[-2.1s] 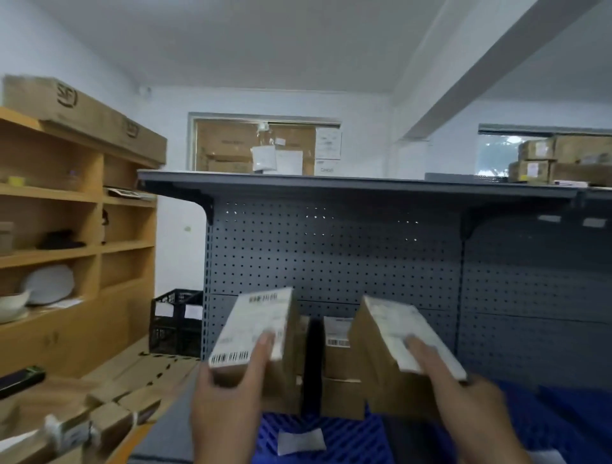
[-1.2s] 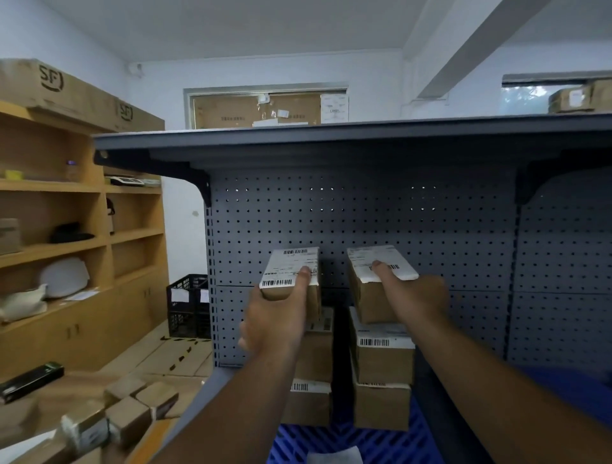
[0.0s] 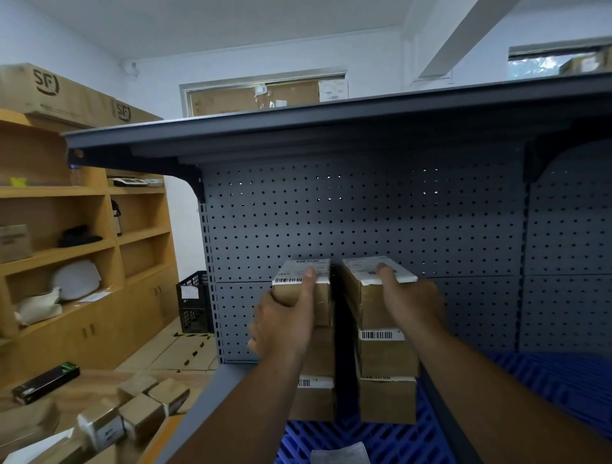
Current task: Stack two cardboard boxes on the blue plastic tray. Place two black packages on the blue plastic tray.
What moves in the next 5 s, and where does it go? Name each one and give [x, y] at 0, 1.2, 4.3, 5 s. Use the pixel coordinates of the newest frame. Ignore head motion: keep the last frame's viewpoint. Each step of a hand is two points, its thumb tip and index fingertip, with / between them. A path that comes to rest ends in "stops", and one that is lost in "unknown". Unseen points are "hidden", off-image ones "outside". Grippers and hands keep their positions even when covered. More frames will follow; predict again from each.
brown cardboard box with label: [304, 290] [306, 314] hidden hidden
brown cardboard box with label: [377, 290] [383, 306] hidden hidden
left hand: [310, 268]/[282, 288] outside unknown
right hand: [383, 263]/[389, 288] outside unknown

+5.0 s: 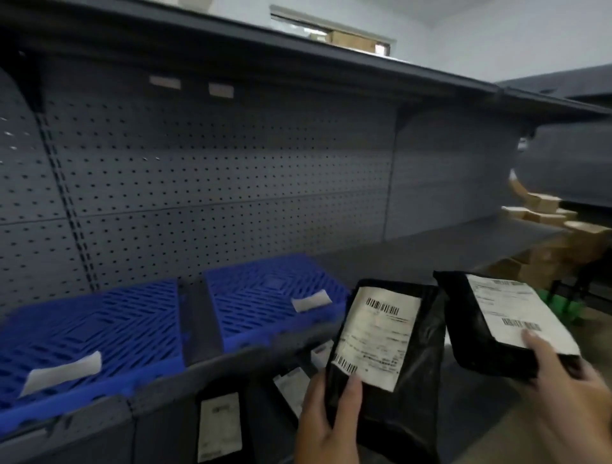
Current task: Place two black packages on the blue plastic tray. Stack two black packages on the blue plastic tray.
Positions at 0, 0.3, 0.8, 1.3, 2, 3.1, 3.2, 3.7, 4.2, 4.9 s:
black plastic package with label: hidden [286, 260] [250, 262] [251, 268] [249, 279] stops
crumpled black package with label: hidden [394, 266] [317, 250] [310, 260] [310, 259] [311, 269] stops
small black plastic package with label: [222, 424] [222, 424] [222, 424] [222, 424] [222, 424] [222, 424] [222, 424] [220, 431] [237, 417] [250, 435]
black box package with label: [294, 390] [294, 390] [294, 390] [294, 390] [294, 390] [294, 390] [294, 390] [299, 394] [293, 392] [328, 388]

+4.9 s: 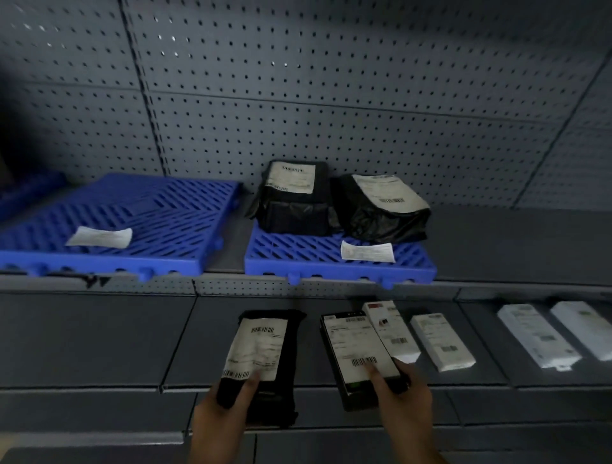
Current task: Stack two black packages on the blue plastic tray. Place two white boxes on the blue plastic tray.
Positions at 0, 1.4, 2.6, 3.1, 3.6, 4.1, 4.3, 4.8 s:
small black plastic package with label: [261, 362] [449, 423] [311, 139] [306, 155] [307, 157] [303, 166] stops
black box package with label: [361, 356] outside [418, 149] [395, 171] [390, 175] stops
left hand: [257, 374]/[242, 387] [442, 430]/[423, 430] [310, 135]/[306, 149] [311, 148]/[286, 162] [295, 150]/[295, 170] [305, 154]/[270, 139] [360, 199]/[354, 176] [446, 373]/[442, 355]
right hand: [367, 368]/[383, 363] outside [431, 145]/[452, 154] [401, 164]/[407, 181] [420, 173]/[410, 187] [443, 173]/[426, 191] [484, 199]/[469, 202] [529, 341]/[525, 337]

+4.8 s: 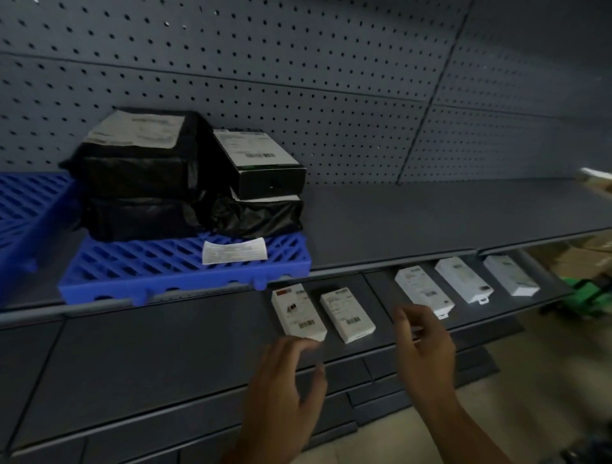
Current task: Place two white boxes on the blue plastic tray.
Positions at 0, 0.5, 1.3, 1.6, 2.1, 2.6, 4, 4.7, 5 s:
white box with red mark: [298, 313] [298, 313] [306, 314] [312, 311] [289, 344] outside outside outside outside
flat white box with label: [347, 314] [347, 314] [347, 312] [345, 309] [336, 323] [235, 410] outside outside outside
left hand: [324, 367]/[322, 348] [354, 325]/[339, 309] [327, 322]/[289, 323] [330, 322]/[300, 317] [302, 352]/[279, 358] outside unknown
right hand: [398, 316]/[394, 313] [397, 314]/[400, 302] [344, 330]/[362, 317] [346, 322]/[354, 314] [344, 325]/[347, 325] [253, 412]/[256, 389] outside outside outside

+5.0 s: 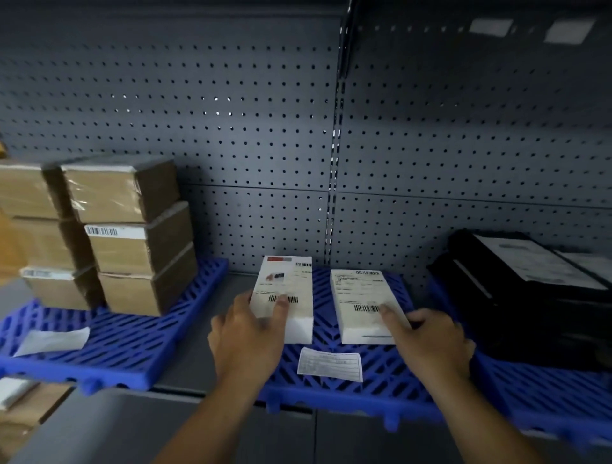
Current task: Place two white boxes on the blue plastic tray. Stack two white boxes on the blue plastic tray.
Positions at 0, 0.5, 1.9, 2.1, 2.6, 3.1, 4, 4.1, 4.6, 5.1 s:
white box with red mark: [284, 296] [302, 318] stops
flat white box with label: [367, 305] [363, 323] stops
left hand: [281, 293]/[253, 290] [286, 273]/[248, 253] outside outside outside outside outside outside outside unknown
right hand: [383, 305]/[397, 323] [389, 293]/[408, 300] outside outside outside outside outside outside outside outside

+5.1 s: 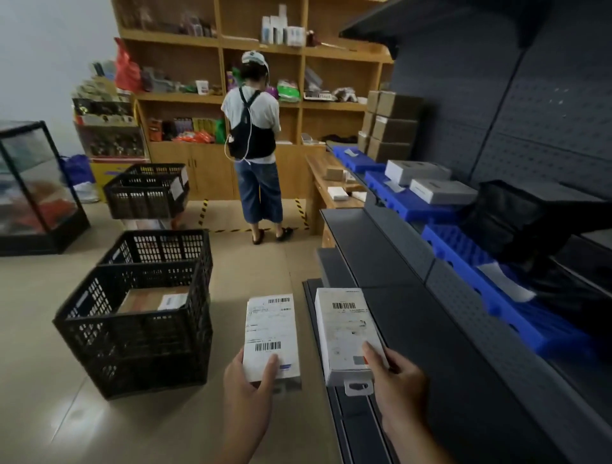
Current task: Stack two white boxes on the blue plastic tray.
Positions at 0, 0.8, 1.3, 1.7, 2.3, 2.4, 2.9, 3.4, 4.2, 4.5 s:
white hang-tab box with blue mark: [272, 339] [334, 154] [407, 141] [418, 142] [414, 149] [414, 149] [403, 139] [406, 141] [406, 141] [400, 134]
white hang-tab box with red mark: [348, 335] [374, 156] [447, 164] [442, 165] [438, 173] [439, 173] [430, 159] [433, 162] [435, 164] [428, 157]
left hand: [275, 357]/[267, 346] [328, 158]/[328, 157] [402, 140]/[404, 142] [413, 141]/[414, 145] [411, 143]/[419, 141] [411, 143]/[421, 143] [399, 156]/[410, 140] [402, 162]/[408, 141] [400, 163]/[408, 142] [397, 143]/[409, 133]
right hand: [364, 347]/[364, 350] [382, 155]/[376, 160] [455, 163]/[450, 165] [455, 167]/[441, 175] [455, 175]/[439, 187] [459, 175]/[443, 188] [410, 158]/[456, 166] [416, 166]/[456, 170] [413, 177]/[455, 170] [415, 155]/[453, 160]

